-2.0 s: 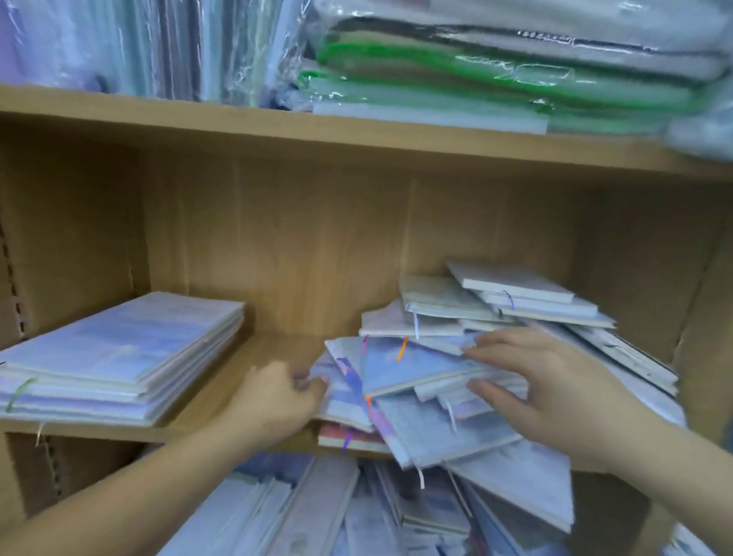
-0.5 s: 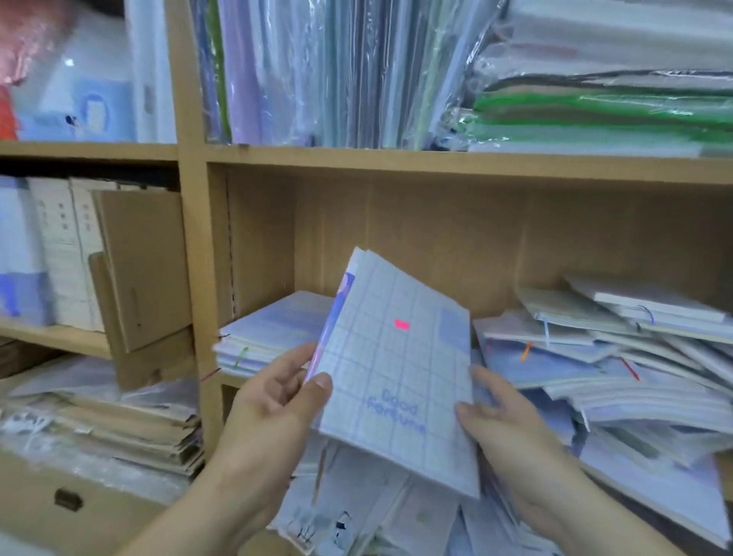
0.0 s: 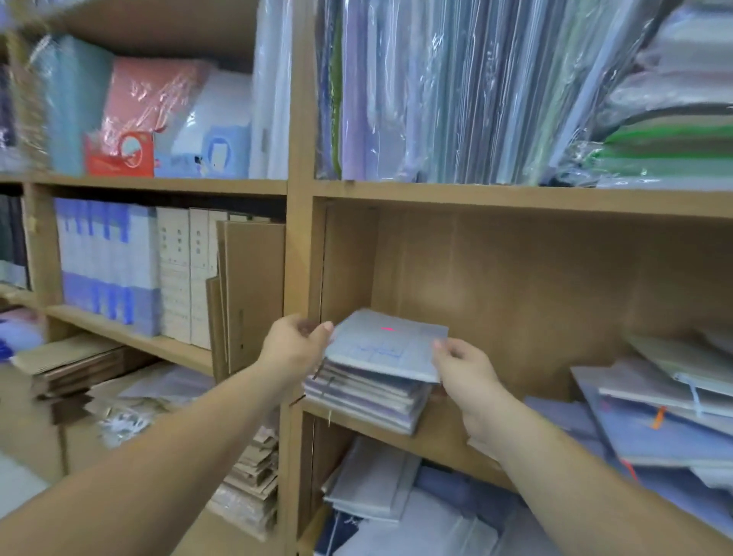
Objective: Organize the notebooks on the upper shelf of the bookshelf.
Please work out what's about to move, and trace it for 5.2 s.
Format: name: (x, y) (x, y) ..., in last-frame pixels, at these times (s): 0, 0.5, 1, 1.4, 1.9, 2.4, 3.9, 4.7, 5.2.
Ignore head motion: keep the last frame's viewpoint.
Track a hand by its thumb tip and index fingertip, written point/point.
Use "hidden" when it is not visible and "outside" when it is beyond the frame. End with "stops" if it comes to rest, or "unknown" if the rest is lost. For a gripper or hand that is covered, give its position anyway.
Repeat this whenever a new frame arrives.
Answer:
pale grid notebook with pink sticker: (385, 343) (371, 349) stops
thin lavender notebook: hidden hidden (538, 431) (532, 432) (513, 445) stops
bunch of white notebooks: (693, 367) (693, 367) (693, 367) (693, 367) (693, 367) (693, 367) (576, 378) (517, 394) (507, 393)
left hand: (329, 320)/(313, 321) (427, 407)/(432, 389) (609, 523)/(565, 449) (579, 501)/(530, 440) outside outside (521, 416)/(537, 392) (667, 443)/(689, 405) outside
right hand: (433, 339)/(433, 340) (435, 403)/(439, 381) outside (731, 508)/(723, 472) outside outside (638, 414)/(626, 352) outside outside

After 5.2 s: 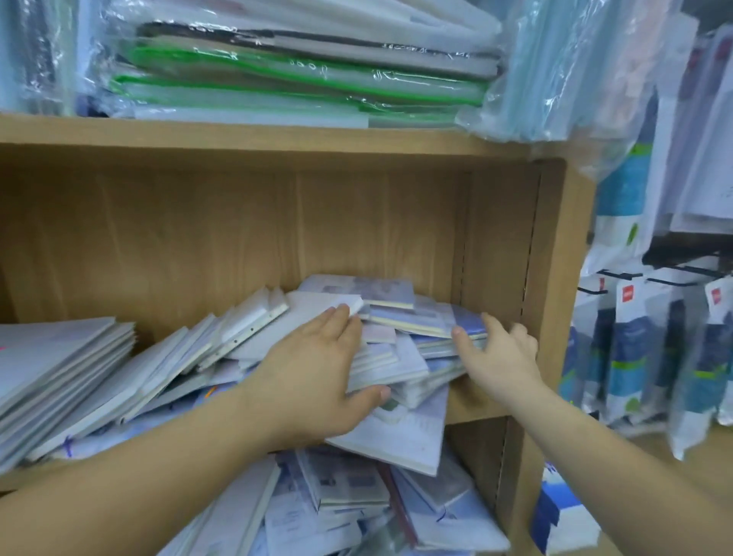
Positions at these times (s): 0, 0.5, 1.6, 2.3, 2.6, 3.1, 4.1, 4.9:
bunch of white notebooks: (172, 361) (172, 361) (161, 334) (153, 349) stops
small blue patterned notebook: (357, 290) (357, 290) (357, 290) (357, 290) (357, 290) (358, 291) (302, 295) (210, 264)
left hand: (390, 385)/(365, 314) (266, 345)/(307, 315) (131, 383)/(140, 341) (340, 367)/(340, 328) (410, 391)/(410, 342) (298, 362)/(343, 352) (282, 335)/(277, 300) (127, 281)/(182, 256)
right hand: (457, 329)/(476, 314) (324, 335)/(336, 288) (199, 298)/(215, 305) (418, 328)/(417, 316) (448, 382)/(461, 328) (432, 376)/(442, 350) (343, 348)/(354, 325) (302, 264)/(294, 274)

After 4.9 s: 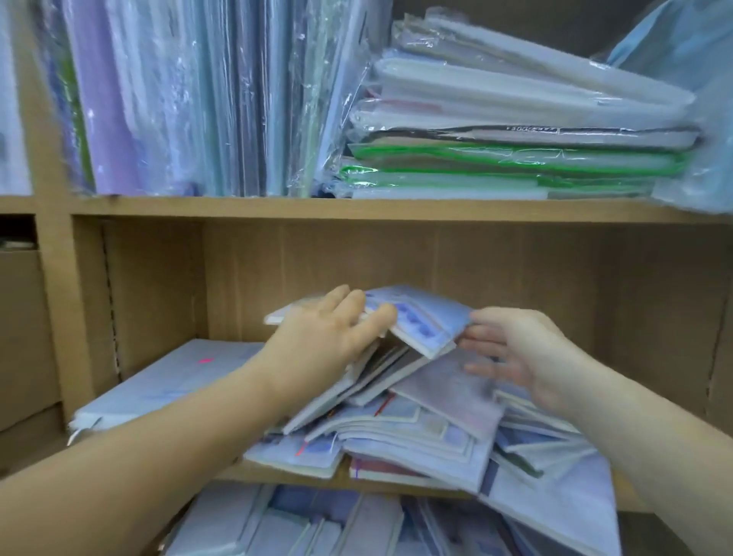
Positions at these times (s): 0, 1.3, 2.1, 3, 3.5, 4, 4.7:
glossy blue notebook bundle: (597, 396) (597, 396) (597, 396) (597, 396) (597, 396) (558, 397) (573, 403)
small blue patterned notebook: (407, 318) (373, 360) stops
small blue-violet picture notebooks: (521, 401) (551, 390) (552, 394) (339, 317) (359, 342) (315, 344) (315, 344)
left hand: (336, 325)/(376, 307) (527, 399)/(498, 362) (537, 425)/(585, 403) (310, 348)/(350, 331) (376, 339)/(372, 354) (577, 454)/(547, 412) (549, 438)/(548, 421)
right hand: (471, 320)/(461, 329) (543, 349)/(549, 360) (621, 403)/(623, 404) (409, 317)/(410, 310) (580, 390)/(576, 383) (610, 392)/(633, 412) (656, 446)/(640, 463)

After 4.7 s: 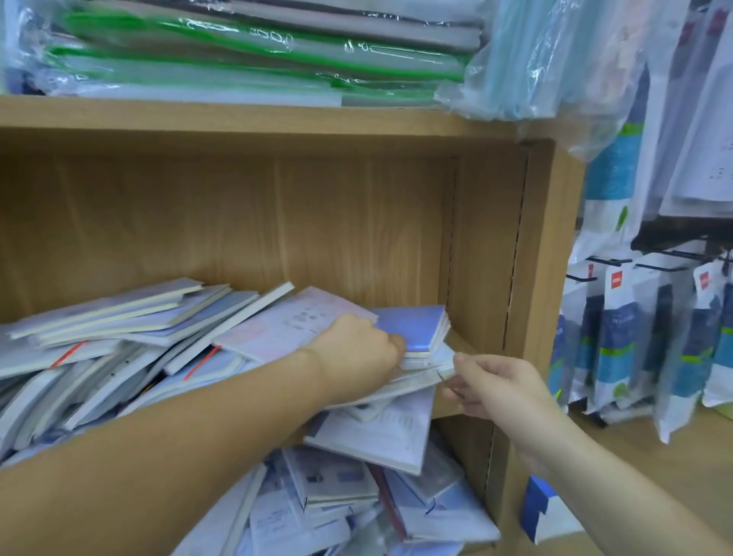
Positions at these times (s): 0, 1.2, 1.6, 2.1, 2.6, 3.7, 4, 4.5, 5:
glossy blue notebook bundle: (409, 330) (339, 395) (382, 386) (396, 361) (353, 283) (439, 397) (247, 479) outside outside
left hand: (377, 368)/(377, 352) (270, 437)/(308, 401) (390, 431)/(343, 396) (388, 369)/(371, 356) (378, 226)/(327, 244) (333, 475)/(349, 409) outside/(101, 475) outside outside
right hand: (457, 356)/(446, 374) (371, 378)/(391, 387) (413, 385)/(408, 391) (442, 380)/(419, 372) (402, 379)/(401, 342) (515, 431)/(569, 320) (297, 493)/(337, 358) outside outside

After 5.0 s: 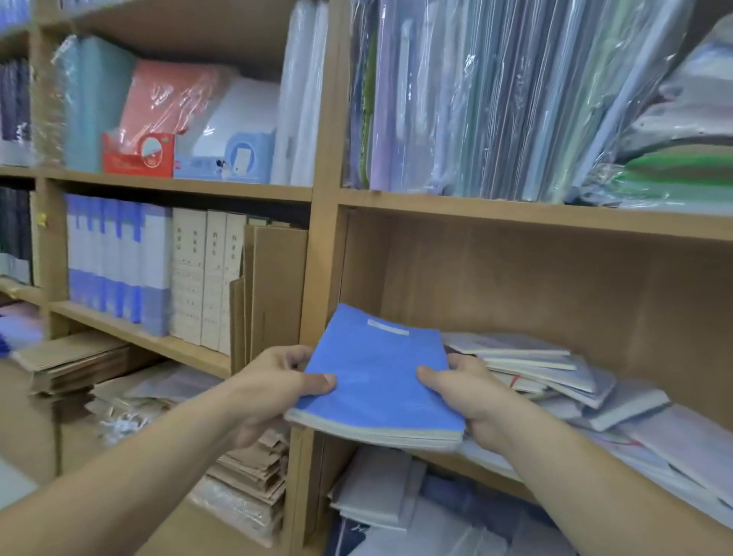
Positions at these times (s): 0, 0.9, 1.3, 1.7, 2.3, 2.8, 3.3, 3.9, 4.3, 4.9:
glossy blue notebook bundle: (378, 376) (364, 358) (390, 351) (393, 347) (397, 345) (515, 351) stops
small pink notebook: (681, 447) (681, 447) (681, 447) (681, 447) (681, 447) (681, 447) (681, 447) outside outside outside
small blue-violet picture notebooks: (510, 349) (518, 349) (534, 358) stops
left hand: (340, 379)/(342, 369) (312, 354)/(317, 343) (339, 334)/(339, 341) (351, 352)/(332, 331) (365, 370)/(353, 331) (695, 500)/(671, 476) outside/(706, 496) outside outside outside
right hand: (415, 371)/(412, 368) (475, 376)/(478, 378) (413, 373)/(432, 342) (401, 373)/(430, 348) (420, 387)/(438, 362) outside outside outside outside outside

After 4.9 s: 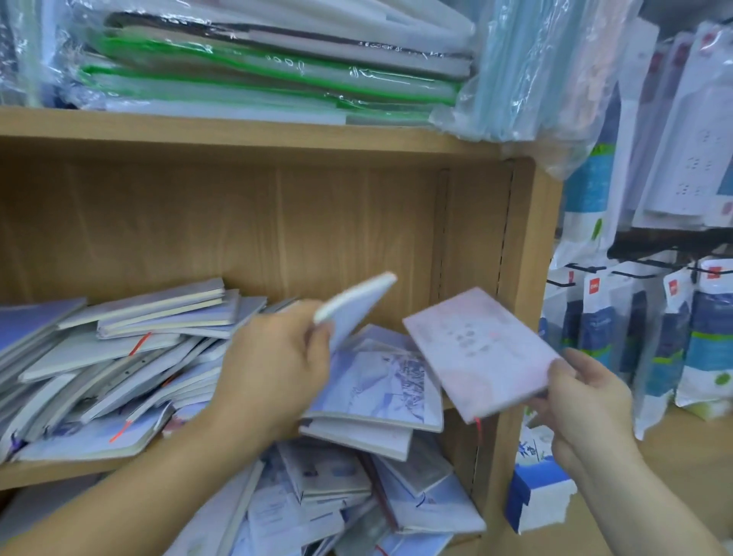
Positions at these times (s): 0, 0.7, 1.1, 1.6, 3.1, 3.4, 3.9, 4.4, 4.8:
small pink notebook: (483, 351) (420, 349) (407, 348) (416, 436) (435, 348) (423, 345) (435, 360) stops
small sky-blue notebook: (349, 307) (471, 388) (449, 425) (437, 376) (435, 338) (425, 336) (436, 348) stops
notebooks with blue mountain illustration: (376, 387) (376, 387) (376, 387) (376, 387) (376, 387) (425, 365) (396, 402) (357, 417) (357, 484)
left hand: (327, 326)/(319, 336) (430, 397)/(434, 387) (421, 425)/(419, 372) (423, 381)/(397, 380) (407, 402)/(413, 373) (368, 377)/(400, 357) (401, 460)/(396, 408) (315, 444)/(319, 427) (344, 434)/(340, 419)
right hand: (553, 366)/(563, 348) (505, 397)/(503, 389) (513, 381)/(533, 374) (443, 429)/(464, 374) (479, 370)/(463, 347) (463, 356)/(446, 342) (423, 381)/(427, 372) (400, 411)/(419, 376) (407, 466)/(418, 427)

